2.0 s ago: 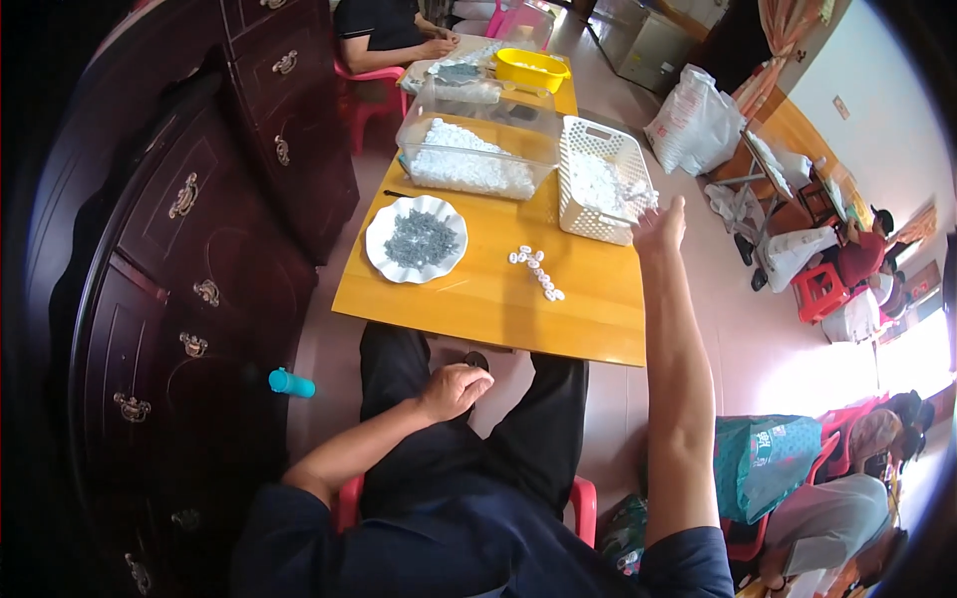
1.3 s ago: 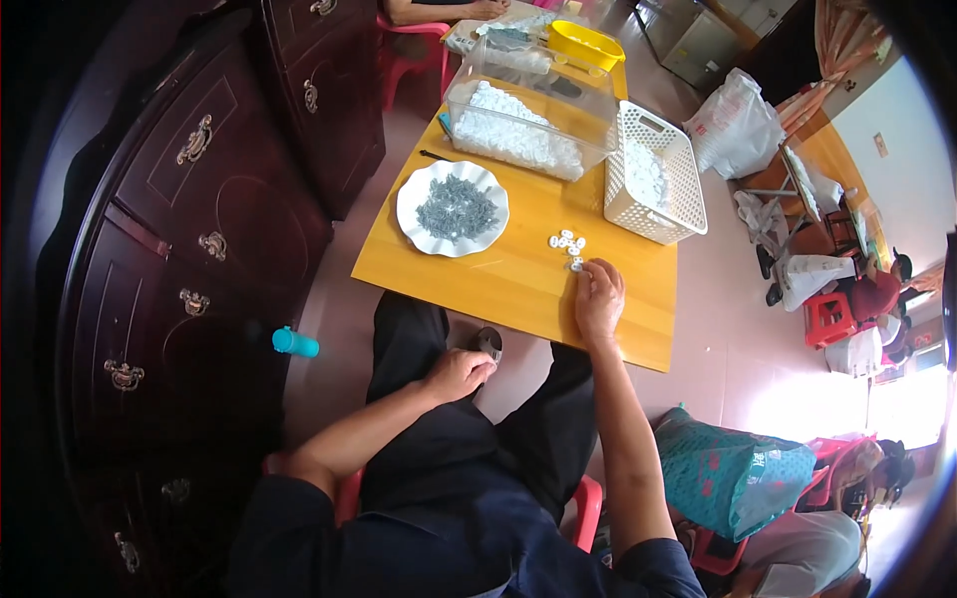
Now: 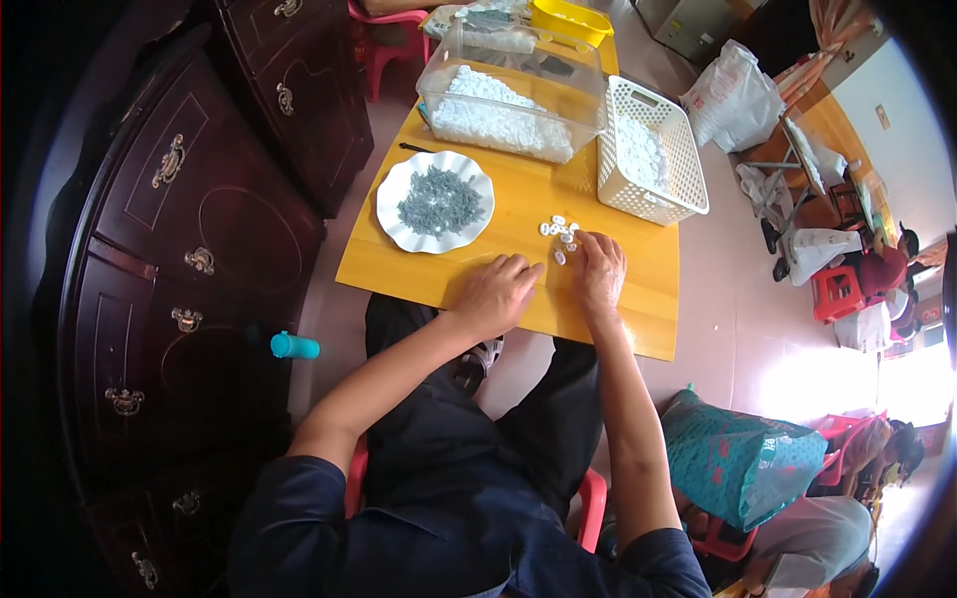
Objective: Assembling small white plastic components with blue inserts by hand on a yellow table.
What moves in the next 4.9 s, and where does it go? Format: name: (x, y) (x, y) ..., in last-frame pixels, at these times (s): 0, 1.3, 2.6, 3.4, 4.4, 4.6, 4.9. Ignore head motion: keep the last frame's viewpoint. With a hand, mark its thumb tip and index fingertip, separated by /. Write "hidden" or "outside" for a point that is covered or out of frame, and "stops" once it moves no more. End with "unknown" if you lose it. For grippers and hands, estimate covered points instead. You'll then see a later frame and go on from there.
left hand: (530, 291)/(539, 268) (533, 257)/(548, 240) (527, 336)/(531, 333) (537, 351)/(549, 338) (537, 354)/(552, 336) (539, 355)/(550, 335) (538, 361)/(541, 350)
right hand: (583, 247)/(581, 235) (594, 319)/(598, 323) (556, 355)/(553, 350) (545, 358)/(550, 352) (542, 360)/(549, 359) (542, 358)/(548, 357) (548, 355)/(553, 346)

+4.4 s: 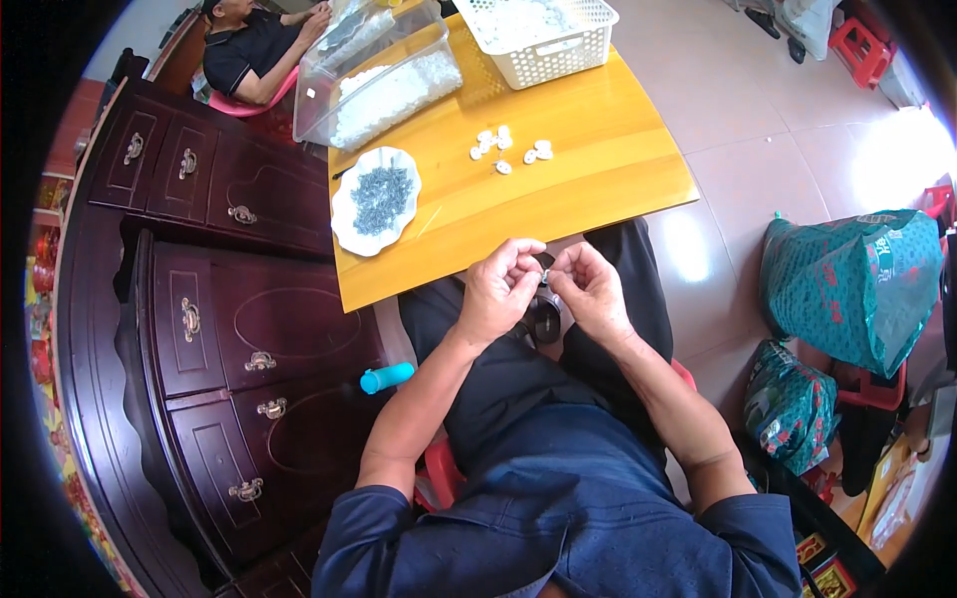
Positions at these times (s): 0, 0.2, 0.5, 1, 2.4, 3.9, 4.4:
white plastic base piece: (546, 277) (544, 274) (546, 269) (549, 269) (562, 254) (539, 275) (537, 281)
white oval plastic cover piece: (476, 152) (476, 152) (476, 152) (476, 152) (462, 166) (528, 269) (532, 271)
left hand: (537, 274)/(539, 249) (537, 275)/(537, 249) (541, 280)/(541, 267) (548, 276)/(547, 276) (469, 170)/(464, 170) (522, 269)/(530, 257) (524, 272)/(532, 261)
right hand: (550, 277)/(556, 272) (549, 275)/(555, 270) (552, 269)/(553, 257) (556, 264)/(553, 259) (572, 249)/(568, 255) (549, 269)/(543, 275) (548, 272)/(542, 277)

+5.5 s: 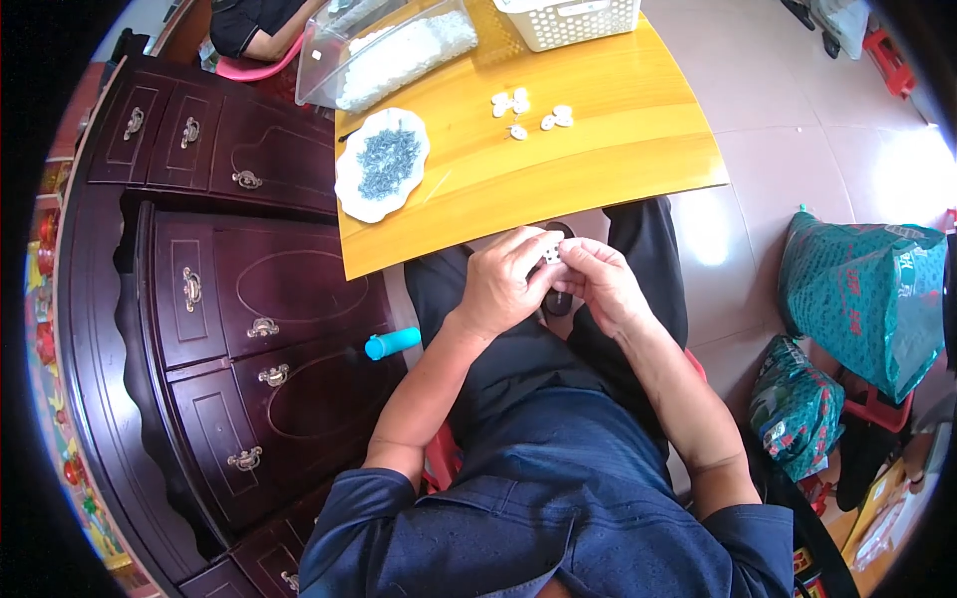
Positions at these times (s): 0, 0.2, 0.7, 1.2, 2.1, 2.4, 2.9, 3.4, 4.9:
white plastic base piece: (552, 256) (553, 256) (567, 247) (577, 234) (603, 145) stops
white oval plastic cover piece: (550, 254) (551, 254) (566, 246) (575, 233) (603, 143) stops
left hand: (558, 264)/(558, 237) (558, 265)/(559, 236) (563, 254)/(566, 234) (576, 247)/(581, 223) (498, 137)/(501, 115) (499, 135)/(518, 115) (482, 149)/(494, 132) (507, 218)/(489, 192) (511, 125)/(507, 120)
right hand: (570, 244)/(559, 249) (569, 245)/(558, 251) (575, 242)/(564, 247) (589, 233)/(577, 237) (582, 233)/(571, 233) (579, 236)/(568, 237) (577, 236)/(566, 238) (575, 239)/(564, 240) (582, 236)/(573, 236)

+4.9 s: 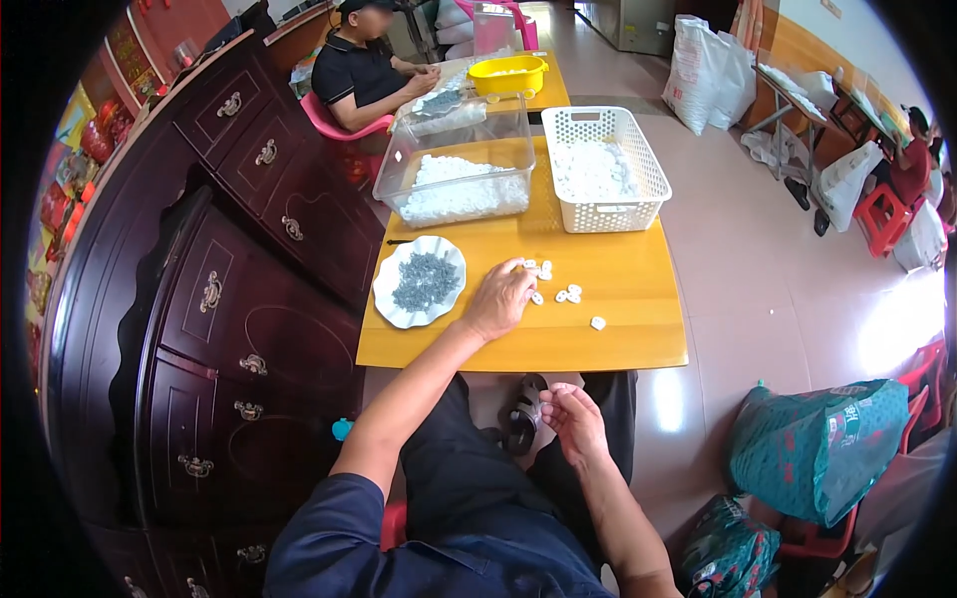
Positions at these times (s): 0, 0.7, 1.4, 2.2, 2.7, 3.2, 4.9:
white plastic base piece: (532, 271) (512, 340) (523, 367) (536, 398) (536, 398) (534, 400) (540, 396)
left hand: (530, 287)/(528, 282) (501, 347)/(500, 345) (531, 387)/(531, 383) (535, 391)/(539, 388) (526, 392)/(533, 377) (527, 394)/(532, 373) (502, 297)/(503, 282)
right hand: (562, 389)/(554, 387) (553, 389)/(545, 388) (551, 371)/(543, 375) (543, 400)/(537, 401) stops

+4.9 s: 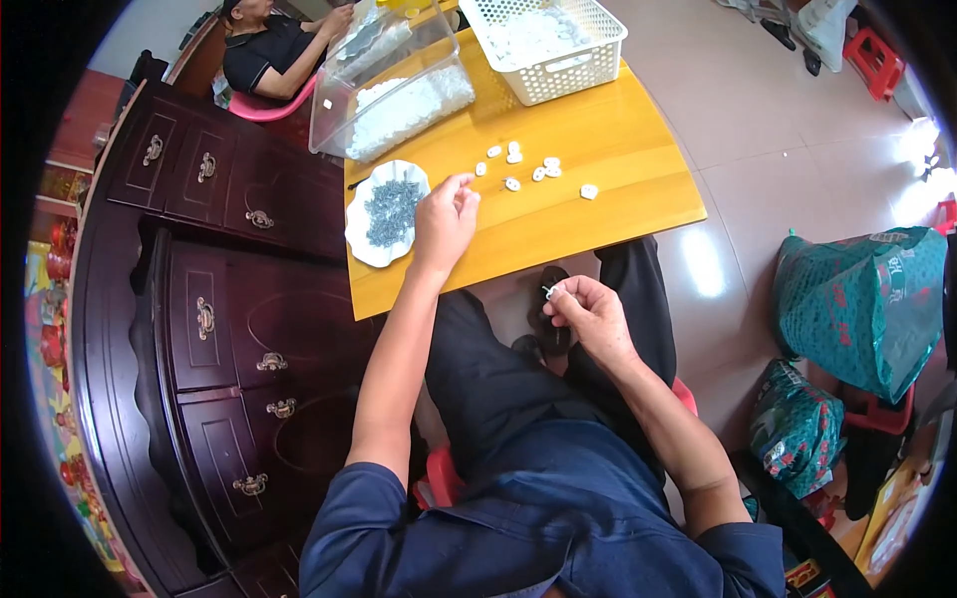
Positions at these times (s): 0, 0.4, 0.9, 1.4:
white oval plastic cover piece: (480, 169) (481, 170) (489, 232) (527, 291)
left hand: (477, 197)/(473, 182) (484, 173)/(480, 162) (484, 229)/(492, 222) (521, 290)/(531, 281)

